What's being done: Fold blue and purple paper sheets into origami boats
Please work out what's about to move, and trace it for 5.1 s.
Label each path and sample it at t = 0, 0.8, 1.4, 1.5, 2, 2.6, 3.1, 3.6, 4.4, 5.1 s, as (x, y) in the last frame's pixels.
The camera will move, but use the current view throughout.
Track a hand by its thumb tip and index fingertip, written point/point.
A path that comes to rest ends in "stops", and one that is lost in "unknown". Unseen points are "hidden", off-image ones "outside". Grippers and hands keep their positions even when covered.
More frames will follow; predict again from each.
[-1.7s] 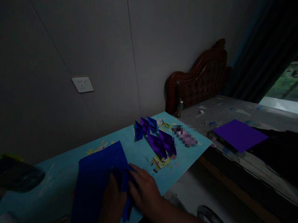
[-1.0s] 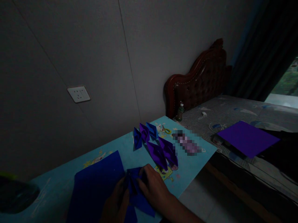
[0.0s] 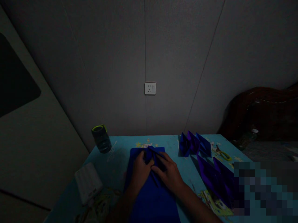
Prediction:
blue origami boat / creased sheet: (153, 161) (161, 163) (160, 160) (159, 160) (161, 157) (180, 196) (162, 201) (152, 201) (147, 203) (153, 191)
left hand: (153, 159)/(152, 154) (153, 159)/(155, 159) (146, 155)/(148, 156) (144, 154)/(144, 154) (134, 149)/(135, 150) (121, 151)/(137, 156) (144, 161)/(145, 162) (129, 163)/(131, 160) outside/(132, 217) outside/(129, 212)
right hand: (153, 167)/(153, 154) (167, 155)/(166, 153) (171, 154)/(169, 152) (172, 152)/(169, 153) (188, 146)/(182, 143) (185, 162)/(181, 164) (176, 174)/(174, 177) (169, 163)/(171, 171) outside/(169, 210) outside

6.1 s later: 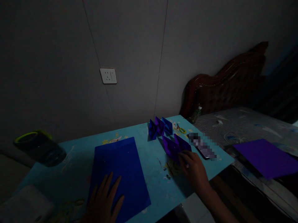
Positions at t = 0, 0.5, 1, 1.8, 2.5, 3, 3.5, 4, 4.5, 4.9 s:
purple origami boat / creased sheet: (172, 151) (178, 149) (131, 182) (132, 181) (137, 175) (136, 174) (136, 176) (130, 178) stops
left hand: (120, 194)/(121, 177) (122, 192)/(125, 175) (131, 173)/(128, 165) (136, 178)/(135, 169) (136, 178)/(136, 165) (130, 176)/(129, 161) (128, 177)/(127, 161) (124, 174)/(121, 160) (130, 175)/(131, 168) (133, 176)/(128, 168)
right hand: (179, 162)/(175, 156) (187, 155)/(181, 150) (148, 181)/(141, 177) (143, 175)/(145, 168) (144, 174)/(144, 171) (148, 174)/(144, 166) (148, 171)/(144, 171) (144, 175)/(143, 165) (143, 177)/(142, 161) (143, 177)/(143, 161)

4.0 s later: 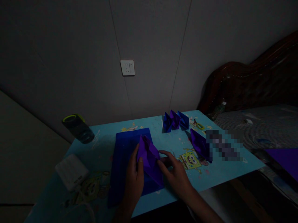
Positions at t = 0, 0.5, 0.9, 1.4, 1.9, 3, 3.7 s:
purple origami boat / creased sheet: (150, 159) (151, 160) (150, 161) (151, 157) (153, 154) (157, 153) (160, 153)
left hand: (141, 157)/(138, 146) (146, 160)/(147, 153) (148, 161)/(144, 153) (147, 162)/(147, 155) (155, 174)/(155, 169) (151, 175)/(156, 172) (148, 167)/(149, 166)
right hand: (159, 161)/(158, 153) (158, 163)/(157, 149) (158, 163)/(158, 150) (159, 162)/(159, 149) (160, 162)/(162, 149) (161, 160)/(165, 151) (165, 158)/(167, 148)

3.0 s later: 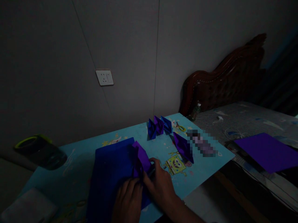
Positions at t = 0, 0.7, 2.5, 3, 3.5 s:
purple origami boat / creased sheet: (141, 164) (143, 165) (148, 176) (140, 185) (134, 189)
left hand: (135, 192)/(142, 186) (130, 184)/(132, 182) (125, 188)/(124, 179) (119, 187)/(120, 177) (113, 183)/(118, 181)
right hand: (146, 172)/(148, 160) (148, 168)/(151, 157) (154, 165)/(148, 166) (151, 168)/(150, 175) (148, 169)/(143, 176)

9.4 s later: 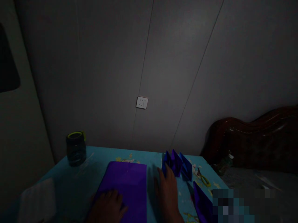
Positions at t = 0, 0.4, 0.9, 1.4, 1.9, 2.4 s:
blue origami boat / creased sheet: (167, 164) (164, 163) (132, 177) (132, 183) (140, 186) (142, 188)
left hand: (124, 199)/(125, 198) (132, 191)/(139, 182) (127, 178)/(126, 175) (133, 185)/(132, 177) (135, 187)/(134, 181) (137, 194)/(140, 189)
right hand: (158, 179)/(156, 169) (165, 177)/(162, 174) (131, 204)/(127, 197) (138, 192)/(134, 186) (140, 186)/(145, 185) (145, 187)/(148, 187)

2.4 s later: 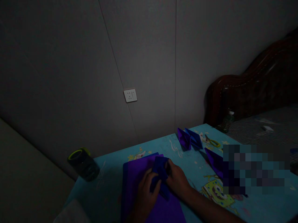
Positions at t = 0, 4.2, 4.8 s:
blue origami boat / creased sheet: (160, 175) (158, 196) (149, 188)
right hand: (163, 172)/(165, 171) (169, 157)/(169, 162) (165, 174)/(163, 180)

